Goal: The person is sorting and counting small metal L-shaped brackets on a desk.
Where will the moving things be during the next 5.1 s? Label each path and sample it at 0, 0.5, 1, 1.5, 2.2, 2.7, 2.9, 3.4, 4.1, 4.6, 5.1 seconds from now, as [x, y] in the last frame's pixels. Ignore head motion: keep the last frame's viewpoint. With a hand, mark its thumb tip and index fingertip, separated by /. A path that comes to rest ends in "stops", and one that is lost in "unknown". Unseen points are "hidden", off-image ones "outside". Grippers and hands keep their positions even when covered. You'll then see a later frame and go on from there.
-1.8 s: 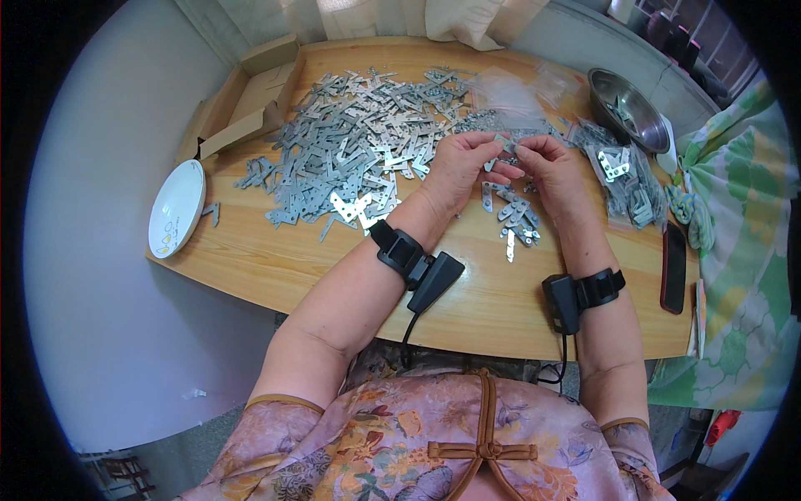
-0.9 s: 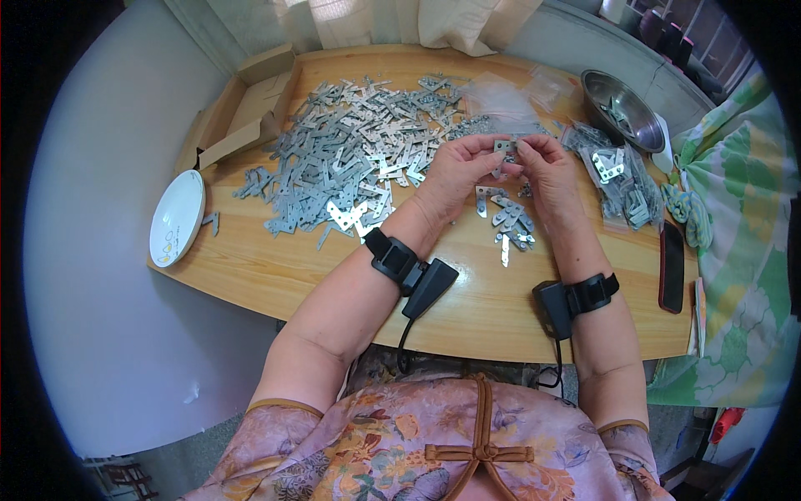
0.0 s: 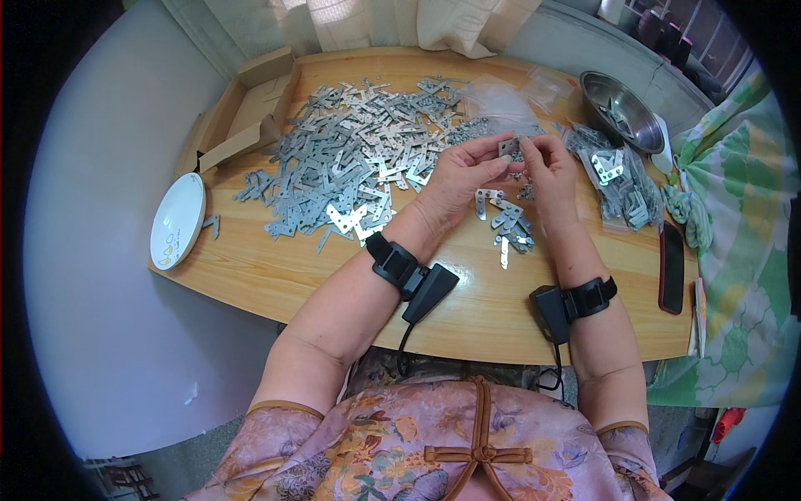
L-shaped metal bracket: [509, 148] [511, 150] [514, 155] [513, 154] [510, 154] [490, 142] [488, 143] [491, 147] [491, 153] [493, 158] [492, 165]
left hand: [507, 160]/[513, 136] [510, 164]/[514, 136] [508, 167]/[512, 134] [507, 167]/[515, 138] [501, 164]/[511, 138] [492, 149]/[491, 128] [491, 148]/[489, 130] [491, 151]/[493, 144] [493, 150]/[500, 154] [493, 153]/[500, 158] [495, 155]/[504, 162]
right hand: [524, 143]/[525, 150] [522, 143]/[529, 153] [524, 142]/[530, 156] [525, 144]/[523, 158] [523, 145]/[518, 159] [514, 159]/[518, 163] [514, 174]/[519, 170] [511, 166]/[516, 165] [537, 139]/[529, 136] [517, 158]/[519, 151] [510, 165]/[516, 156]

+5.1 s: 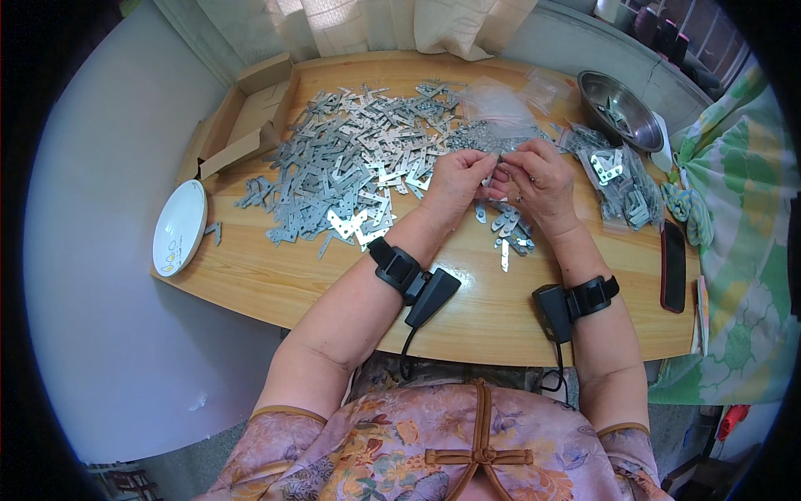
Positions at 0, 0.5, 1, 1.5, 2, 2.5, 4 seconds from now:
L-shaped metal bracket: [491, 168] [490, 171] [488, 172] [492, 172] [505, 157] stops
left hand: [493, 157]/[502, 164] [493, 156]/[502, 166] [489, 154]/[501, 163] [495, 159]/[503, 168] [503, 162]/[514, 165] stops

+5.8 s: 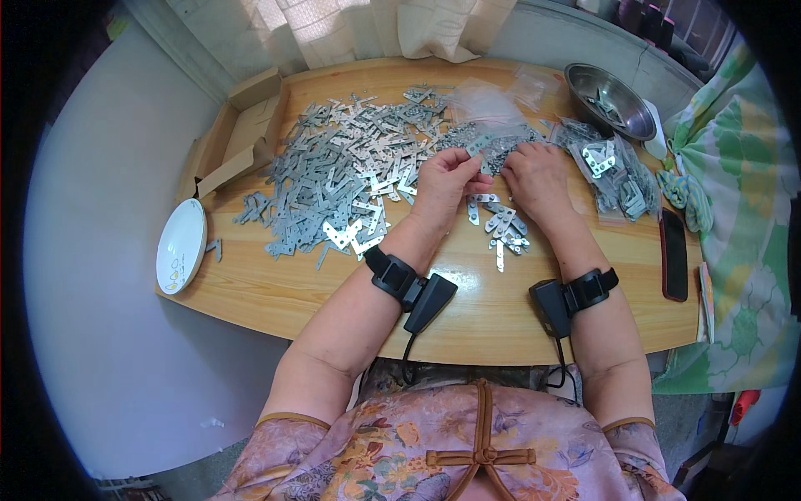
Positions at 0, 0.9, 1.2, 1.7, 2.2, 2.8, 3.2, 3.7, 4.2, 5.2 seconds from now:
right hand: [506, 173]/[512, 168] [513, 149]/[516, 146] [512, 149]/[515, 145] [501, 160]/[503, 151] [500, 158]/[502, 150] unknown

